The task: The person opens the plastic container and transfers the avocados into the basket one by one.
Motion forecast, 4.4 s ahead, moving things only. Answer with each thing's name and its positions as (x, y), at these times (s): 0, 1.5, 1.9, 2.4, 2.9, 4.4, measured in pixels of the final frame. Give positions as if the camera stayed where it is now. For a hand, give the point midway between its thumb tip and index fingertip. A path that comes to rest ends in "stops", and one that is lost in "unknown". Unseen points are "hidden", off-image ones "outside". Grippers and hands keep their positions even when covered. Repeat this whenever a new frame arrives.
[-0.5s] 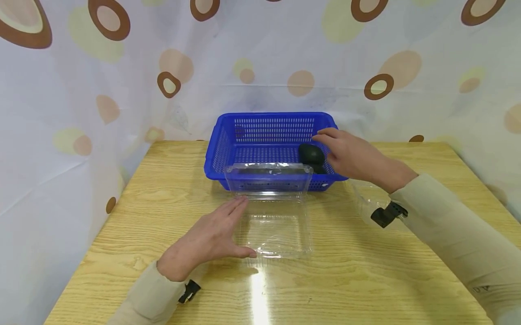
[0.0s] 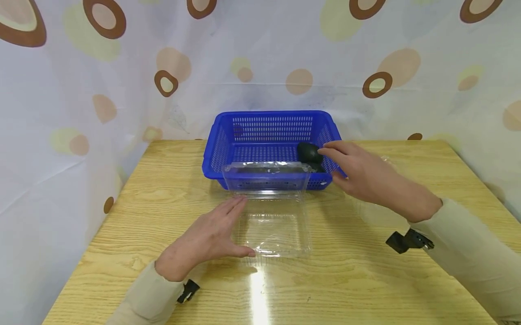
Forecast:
clear plastic clamshell container: hidden (268, 211) (267, 211) (254, 211) (238, 211) hidden
right hand: (329, 162) (295, 224) (293, 225) (281, 225) (264, 224) unknown

